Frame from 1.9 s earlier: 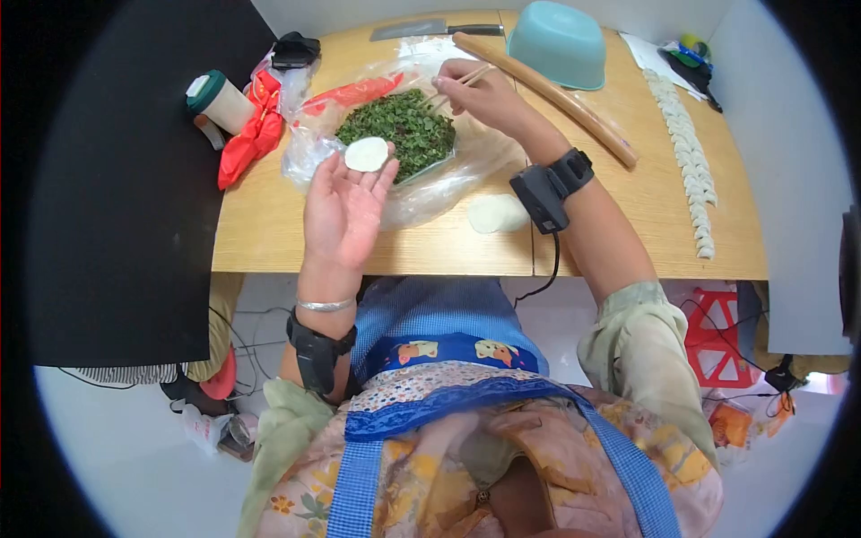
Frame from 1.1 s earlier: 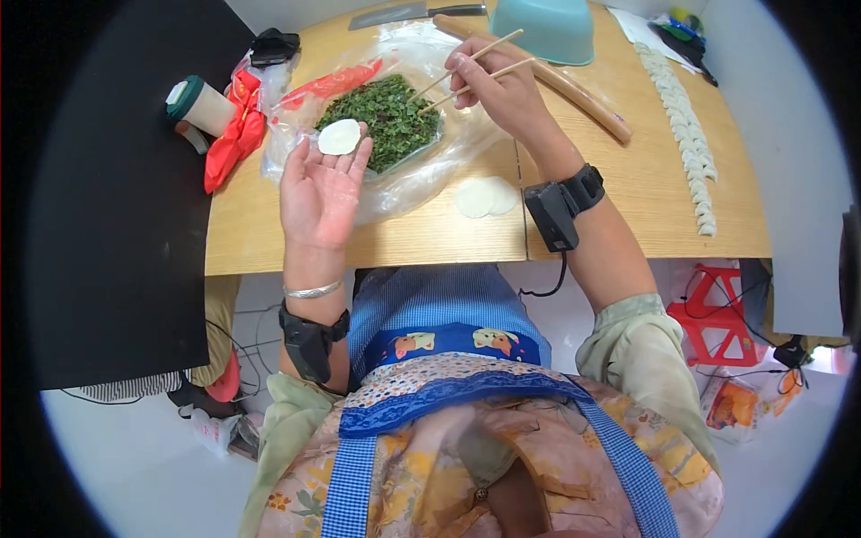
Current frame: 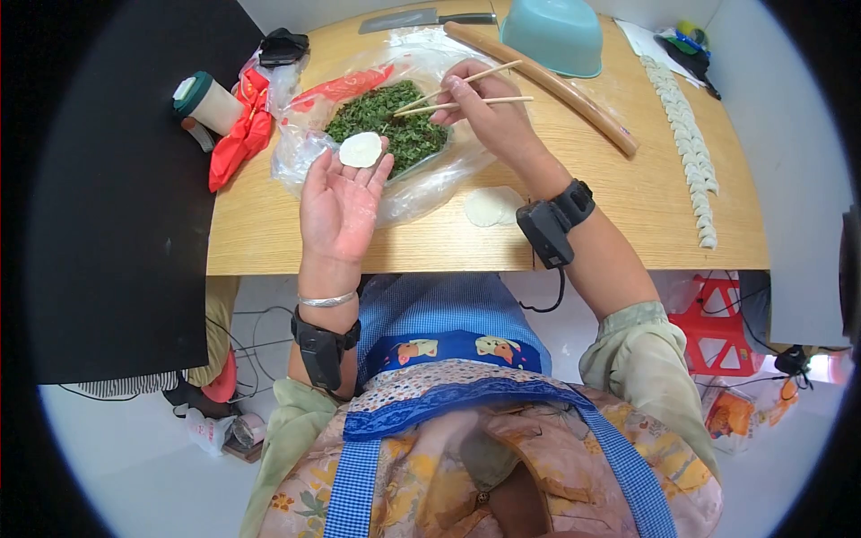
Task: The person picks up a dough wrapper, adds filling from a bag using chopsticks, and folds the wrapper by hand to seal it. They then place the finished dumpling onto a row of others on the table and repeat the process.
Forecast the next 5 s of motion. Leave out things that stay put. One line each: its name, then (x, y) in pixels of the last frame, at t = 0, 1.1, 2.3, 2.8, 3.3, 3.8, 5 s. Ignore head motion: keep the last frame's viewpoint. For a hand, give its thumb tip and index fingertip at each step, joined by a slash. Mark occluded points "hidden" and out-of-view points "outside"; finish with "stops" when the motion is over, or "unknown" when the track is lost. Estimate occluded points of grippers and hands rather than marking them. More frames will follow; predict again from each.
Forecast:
white dumpling wrapper: (361, 149) (378, 146) stops
pair of wooden chopsticks: (460, 95) (459, 103) (481, 82) (485, 88) (490, 84) (490, 83) (484, 89)
left hand: (326, 149)/(361, 137) (346, 138)/(378, 126) (344, 141)/(373, 131) stops
right hand: (450, 80)/(441, 87) (446, 85)/(440, 95) (481, 54)/(468, 67) (472, 66)/(467, 83) (481, 59)/(471, 73) (478, 59)/(471, 71) (468, 70)/(460, 78)

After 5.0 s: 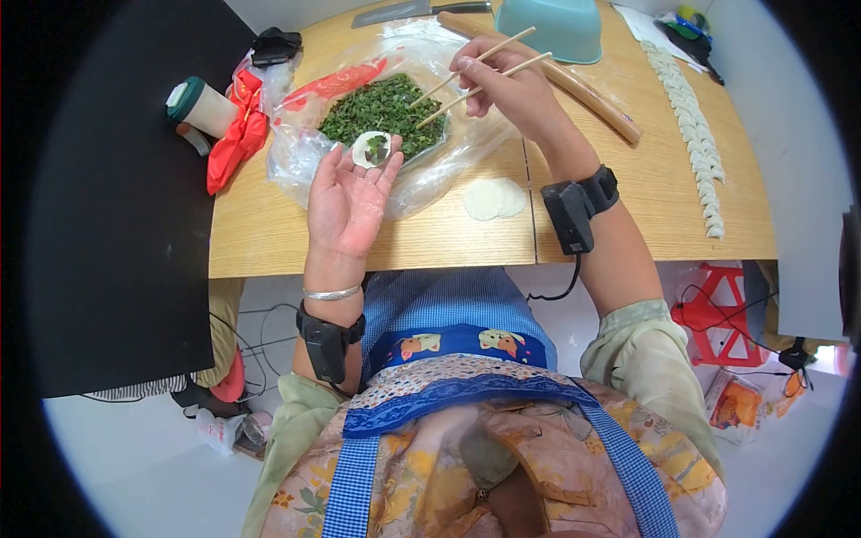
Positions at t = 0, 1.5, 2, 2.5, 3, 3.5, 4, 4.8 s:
white dumpling wrapper: (373, 149) (389, 129) (386, 125) (385, 122) (389, 125) (394, 127) stops
pair of wooden chopsticks: (476, 79) (475, 80) (475, 87) (474, 99) (474, 89) stops
left hand: (338, 145)/(369, 134) (379, 126)/(394, 114) (377, 126)/(391, 111) (369, 120)/(388, 108) (378, 120)/(390, 105) (382, 124)/(404, 111) (384, 128)/(402, 114) (402, 133)/(407, 114)
right hand: (460, 60)/(452, 68) (466, 53)/(452, 65) (455, 74)/(449, 92) (451, 67)/(440, 101) (410, 142)/(409, 128) (412, 128)/(418, 120) (412, 133)/(415, 125) (416, 124)/(419, 112)

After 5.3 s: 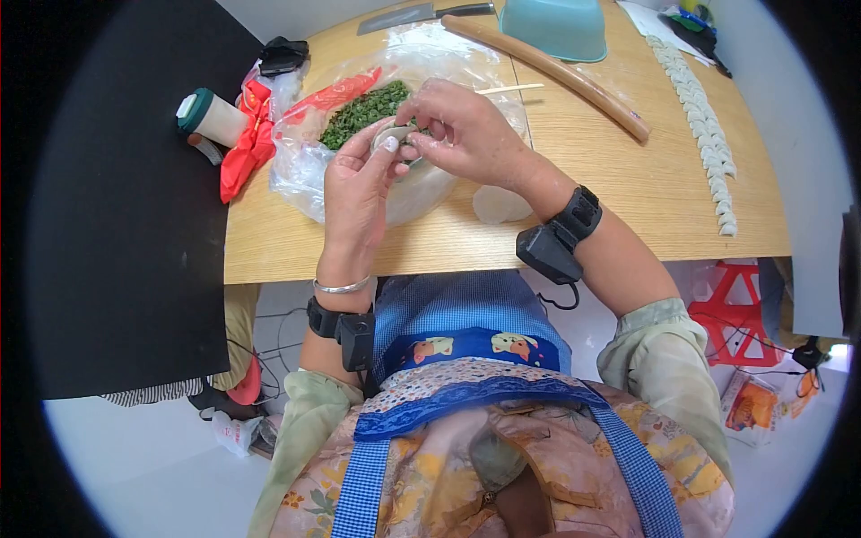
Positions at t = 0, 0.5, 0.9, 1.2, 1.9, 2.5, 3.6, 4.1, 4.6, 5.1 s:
white dumpling wrapper: (397, 136) (393, 133) (395, 134) (392, 136) (391, 135) (391, 136) (393, 138) (387, 140) (378, 146) (388, 147)
left hand: (392, 137)/(396, 117) (388, 135)/(394, 117) (390, 134)/(396, 117) (390, 132)/(396, 117) (387, 134)/(390, 119) (386, 135)/(387, 116) (393, 141)/(393, 121) (385, 144)/(385, 124) (375, 152)/(375, 131) (385, 151)/(383, 130)
right hand: (416, 138)/(406, 119) (420, 133)/(421, 112) (416, 144)/(416, 124) (416, 140)/(409, 128) (415, 137)/(414, 125) (416, 134)/(413, 128) (418, 120)/(418, 118) (428, 94)/(429, 94) (425, 117)/(422, 114) (410, 153)/(403, 137)

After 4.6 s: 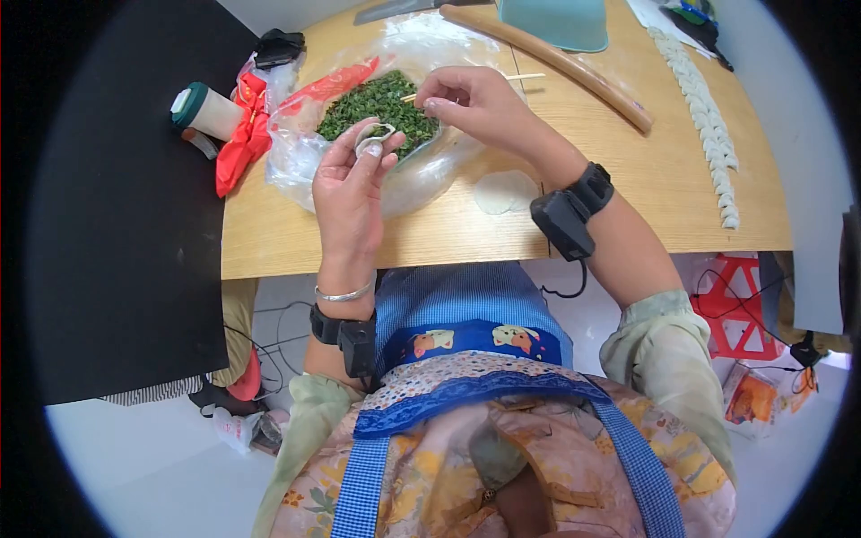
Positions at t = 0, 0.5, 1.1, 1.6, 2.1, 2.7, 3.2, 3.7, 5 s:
white dumpling wrapper: (375, 136) (386, 136) (390, 133) (393, 134) (396, 134) stops
left hand: (373, 142)/(373, 120) (383, 141)/(381, 120) (387, 138)/(384, 120) (391, 138)/(388, 122) (392, 140)/(390, 124) (399, 145)/(385, 122) (396, 143)/(393, 132) (396, 142)/(374, 133) (403, 145)/(382, 130)
right hand: (424, 106)/(421, 103) (409, 142)/(402, 126) (411, 127)/(406, 121) (413, 125)/(408, 123) (412, 131)/(414, 125) (413, 123)/(413, 119) (414, 128)/(410, 120) stops

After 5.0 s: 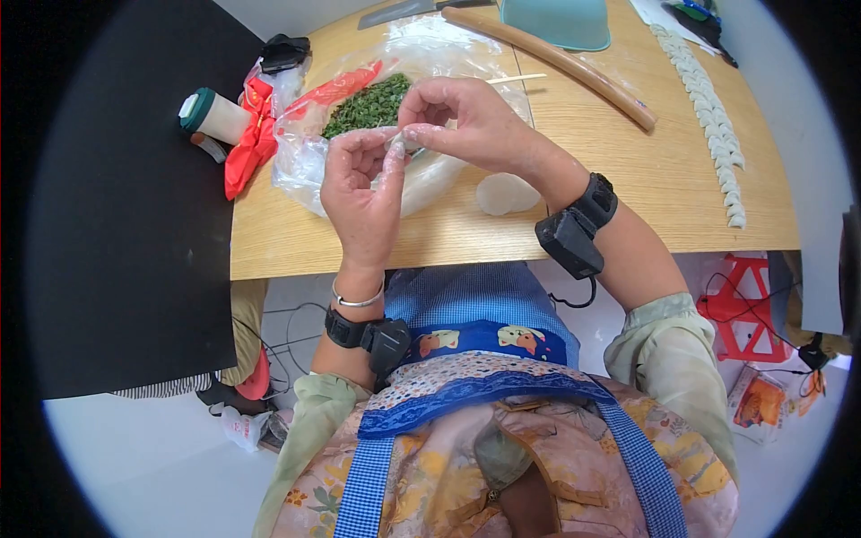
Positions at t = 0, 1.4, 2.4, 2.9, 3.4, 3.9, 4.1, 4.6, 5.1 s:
white dumpling wrapper: (400, 140) (418, 137) (417, 146) (415, 155) (411, 155) (407, 176) stops
left hand: (401, 148)/(380, 134) (411, 159)/(398, 166) (405, 156)/(398, 168) (397, 156)/(396, 174) (400, 158)/(396, 178) (371, 148)/(388, 173) (382, 151)/(386, 173) (376, 153)/(384, 181) (387, 152)/(392, 175)
right hand: (408, 134)/(406, 128) (415, 149)/(403, 130) (418, 159)/(405, 143) (414, 168)/(411, 159) (413, 173)/(412, 163) (411, 179)/(411, 178) stops

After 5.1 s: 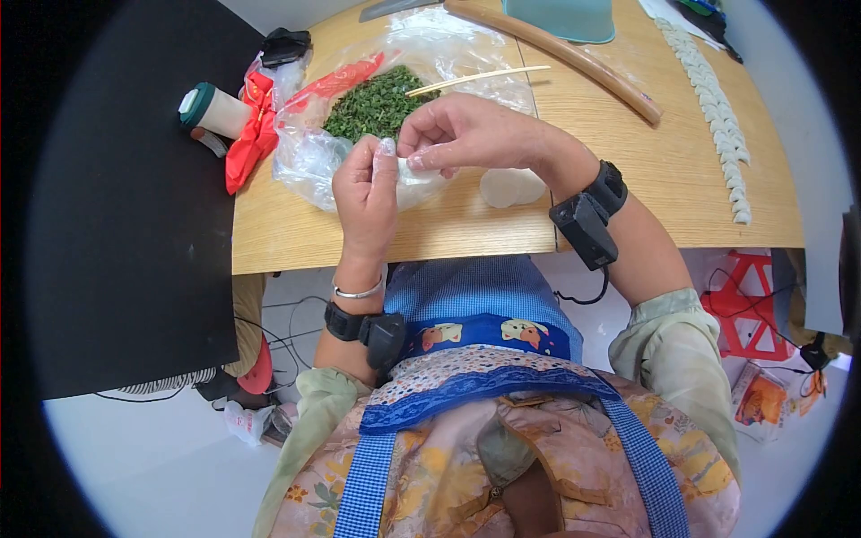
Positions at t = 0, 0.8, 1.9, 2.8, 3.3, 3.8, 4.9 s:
white dumpling wrapper: (413, 171) (410, 151) (415, 138) (407, 132) (405, 135) (407, 142) (400, 138)
left hand: (388, 143)/(393, 167) (372, 146)/(386, 166) (396, 149)/(403, 169) (385, 147)/(393, 162) (389, 137)/(389, 135) (421, 157)/(401, 123) (395, 143)/(389, 121)
right hand: (410, 168)/(413, 166) (408, 154)/(411, 153) (410, 138)/(413, 132) (410, 147)/(400, 118) (408, 143)/(403, 123) (413, 123)/(411, 124) (410, 146)/(411, 121)

